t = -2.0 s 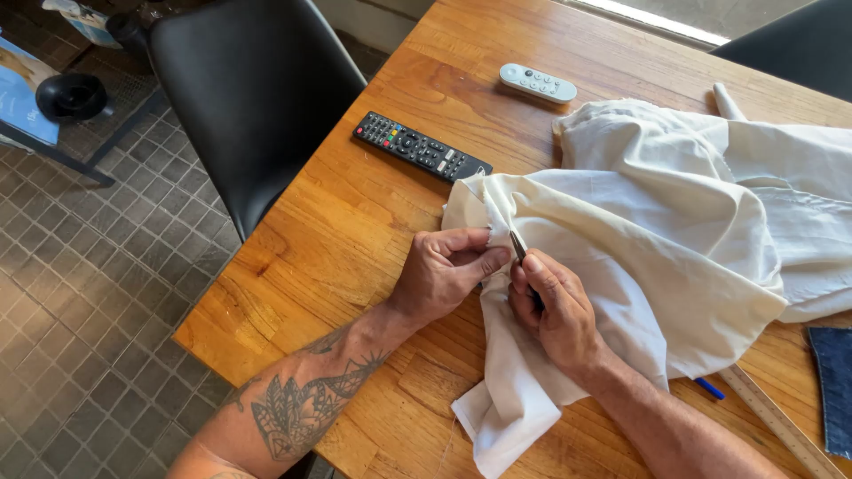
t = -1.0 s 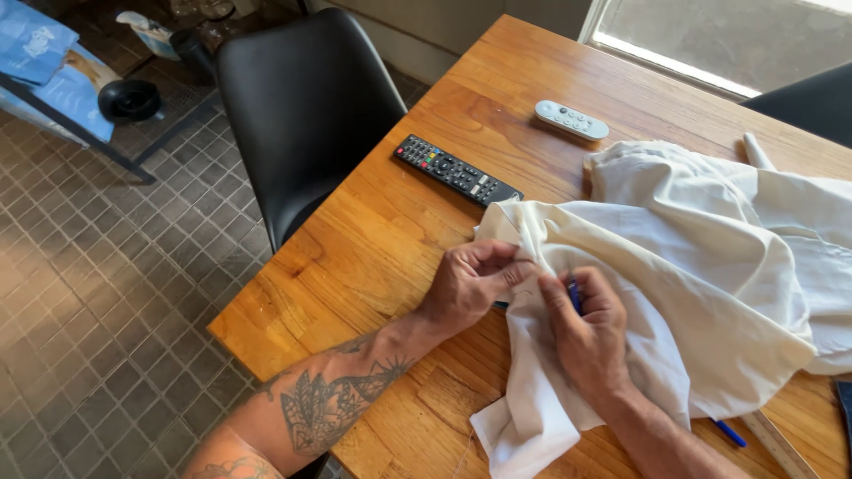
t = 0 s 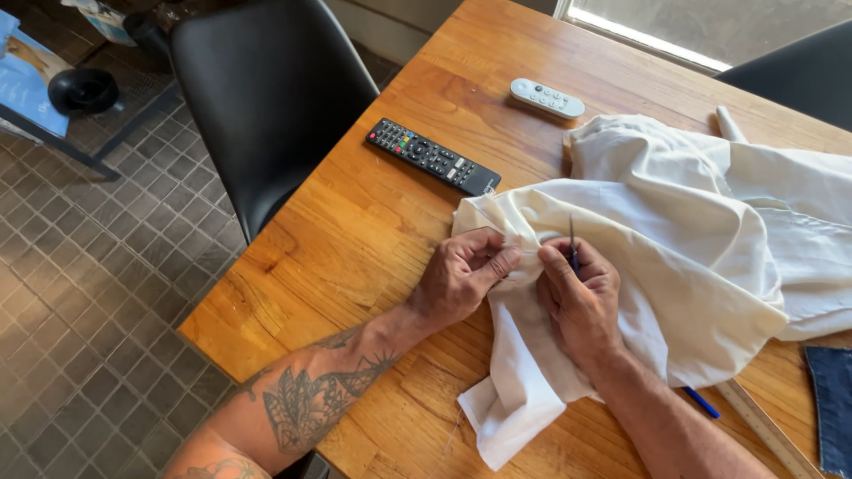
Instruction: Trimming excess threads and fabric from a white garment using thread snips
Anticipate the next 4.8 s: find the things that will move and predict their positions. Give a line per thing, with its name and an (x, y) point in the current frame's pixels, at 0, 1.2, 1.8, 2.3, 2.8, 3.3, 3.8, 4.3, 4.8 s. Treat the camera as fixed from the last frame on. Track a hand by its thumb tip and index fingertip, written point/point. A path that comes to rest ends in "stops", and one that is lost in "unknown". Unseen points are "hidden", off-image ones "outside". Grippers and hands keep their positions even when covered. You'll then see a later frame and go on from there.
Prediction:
blue-handled thread snips: (574, 253) (536, 275) (520, 274) (522, 273) (522, 266) (523, 266) (524, 267) (521, 264) (533, 264)
left hand: (519, 251)/(514, 259) (499, 231)/(498, 244) (498, 231)/(499, 241) (501, 235)/(501, 243) (515, 263)/(506, 248) (513, 258)/(504, 241) (518, 263)/(509, 242) (518, 261)/(510, 243) (506, 260)/(500, 240)
right hand: (544, 246)/(539, 251) (550, 268)/(521, 294) (532, 266)/(517, 305) (532, 266)/(516, 304) (532, 263)/(520, 301) (535, 260)/(522, 300) (534, 263)/(528, 303) (528, 266)/(523, 310) (545, 258)/(527, 294)

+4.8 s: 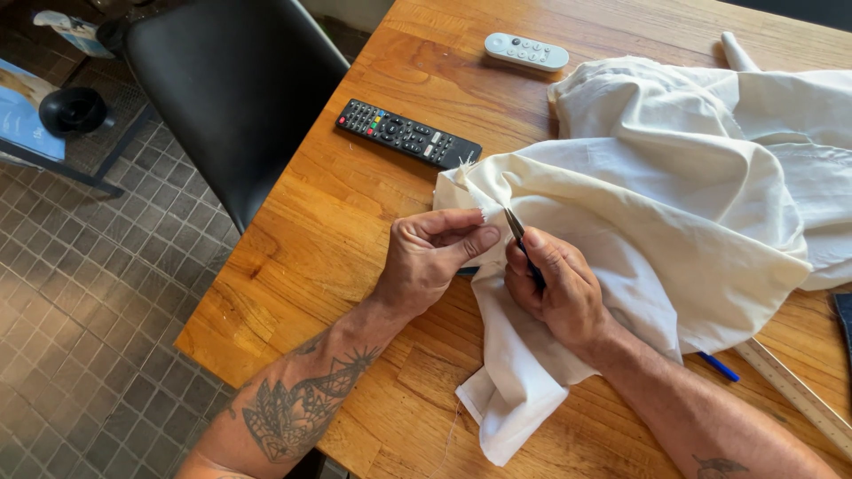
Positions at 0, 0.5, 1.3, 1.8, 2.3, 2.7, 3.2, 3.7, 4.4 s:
blue-handled thread snips: (520, 239) (508, 239) (513, 236) (511, 239) (510, 236) (555, 228) (561, 234) (540, 238) (510, 245)
left hand: (493, 237)/(486, 216) (503, 229)/(496, 218) (495, 228)/(486, 224) (498, 232)/(488, 226) (496, 237)/(487, 234) (510, 254)/(502, 244) (502, 235)/(497, 243) (489, 232)/(487, 232) (495, 238)/(489, 223)
right hand: (532, 232)/(517, 271) (519, 238)/(515, 282) (529, 234)/(518, 277) (526, 238)/(517, 281) (517, 237)/(518, 284) (524, 224)/(518, 240) (529, 223)/(527, 234) (527, 247)/(512, 274) (524, 250)/(507, 291)

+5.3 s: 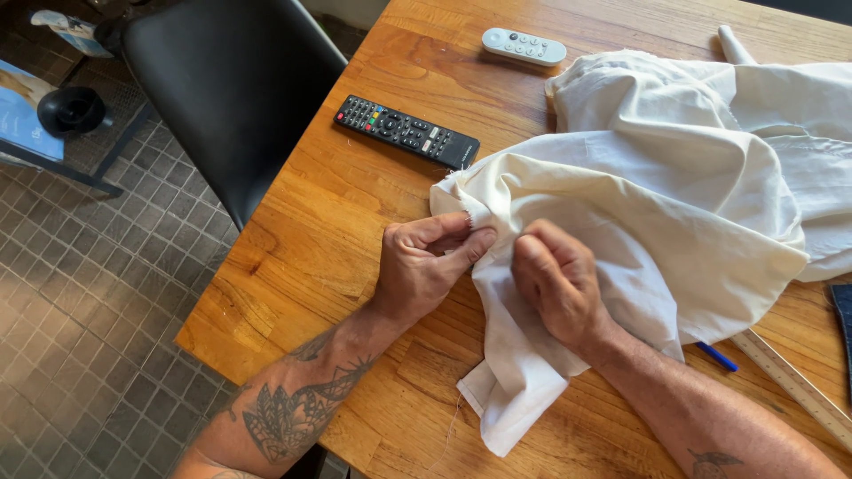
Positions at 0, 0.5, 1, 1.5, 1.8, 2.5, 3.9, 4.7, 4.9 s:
blue-handled thread snips: (522, 228) (529, 223) (558, 225) (547, 243) (553, 239) (553, 241) (505, 241) stops
left hand: (487, 238)/(481, 230) (495, 238)/(489, 245) (503, 238)/(496, 252) (499, 241)/(494, 247) (500, 237)/(496, 246) (510, 245)/(499, 248) (484, 235)/(476, 238) stops
right hand: (522, 239)/(511, 273) (513, 226)/(501, 234) (529, 223)/(522, 235) (524, 231)/(520, 232) (530, 228)/(525, 229) (528, 228)/(526, 230) (523, 246)/(501, 279) (514, 245)/(502, 278) (514, 242)/(505, 281)

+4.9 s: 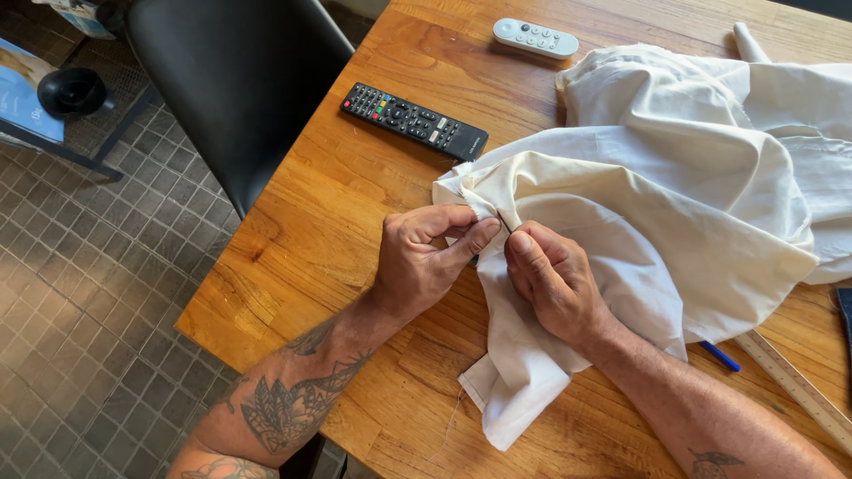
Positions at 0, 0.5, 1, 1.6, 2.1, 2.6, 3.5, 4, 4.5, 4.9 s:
blue-handled thread snips: (509, 232) (559, 201) (572, 215) (572, 226) (568, 231) (570, 227) (514, 246) (508, 246) (511, 244) (510, 238)
left hand: (493, 225)/(481, 234) (508, 234)/(495, 240) (503, 231)/(494, 241) (509, 248)/(500, 242) (507, 246)/(495, 241) (508, 240)/(495, 243) (492, 225)/(484, 226) stops
right hand: (520, 235)/(510, 275) (546, 206)/(528, 219) (538, 213)/(533, 217) (539, 218)/(534, 214) (538, 224)/(534, 220) (534, 219)/(530, 223) (516, 258)/(504, 295) (515, 258)/(503, 293) (516, 256)/(510, 300) (516, 247)/(518, 293)

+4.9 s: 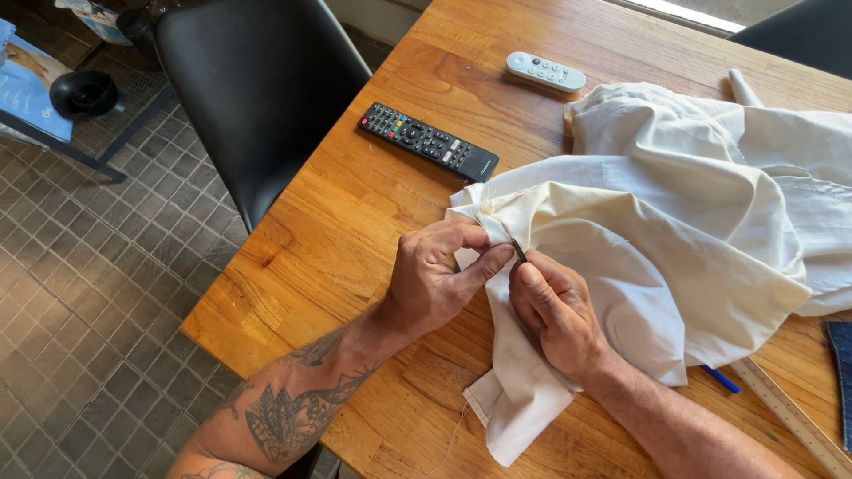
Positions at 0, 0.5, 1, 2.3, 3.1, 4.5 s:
blue-handled thread snips: (520, 257) (519, 258) (524, 261) (568, 251) (520, 271) (518, 256)
right hand: (526, 266)/(525, 310) (520, 266)/(531, 306) (517, 265)/(527, 296) (542, 242)/(538, 245) (529, 279)/(510, 310) (524, 265)/(520, 303)

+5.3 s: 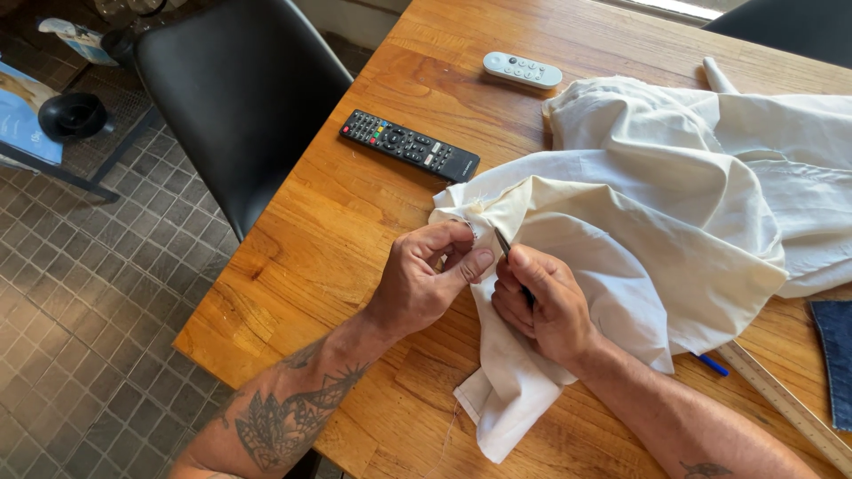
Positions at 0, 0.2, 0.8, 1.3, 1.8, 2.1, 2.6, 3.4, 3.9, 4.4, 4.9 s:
blue-handled thread snips: (509, 255) (503, 251) (510, 251) (499, 252) (498, 251) (497, 249) (497, 250) (539, 252) (559, 249) (544, 265) (571, 240)
left hand: (488, 255)/(478, 263) (491, 258)/(481, 263) (494, 256)/(484, 261) (484, 244)/(473, 262) (481, 243)/(469, 269) (482, 243)/(470, 270) (482, 242)/(472, 271) (493, 256)/(482, 268) (498, 250)/(494, 258) (494, 255)/(482, 249) (463, 227)/(460, 229)
right hand: (519, 250)/(514, 290) (509, 254)/(512, 295) (522, 248)/(514, 291) (507, 258)/(508, 297) (502, 258)/(508, 294) (501, 259)/(509, 291) (503, 259)/(507, 293) (505, 246)/(513, 253) (530, 232)/(528, 244) (509, 253)/(517, 254) (540, 227)/(539, 237)

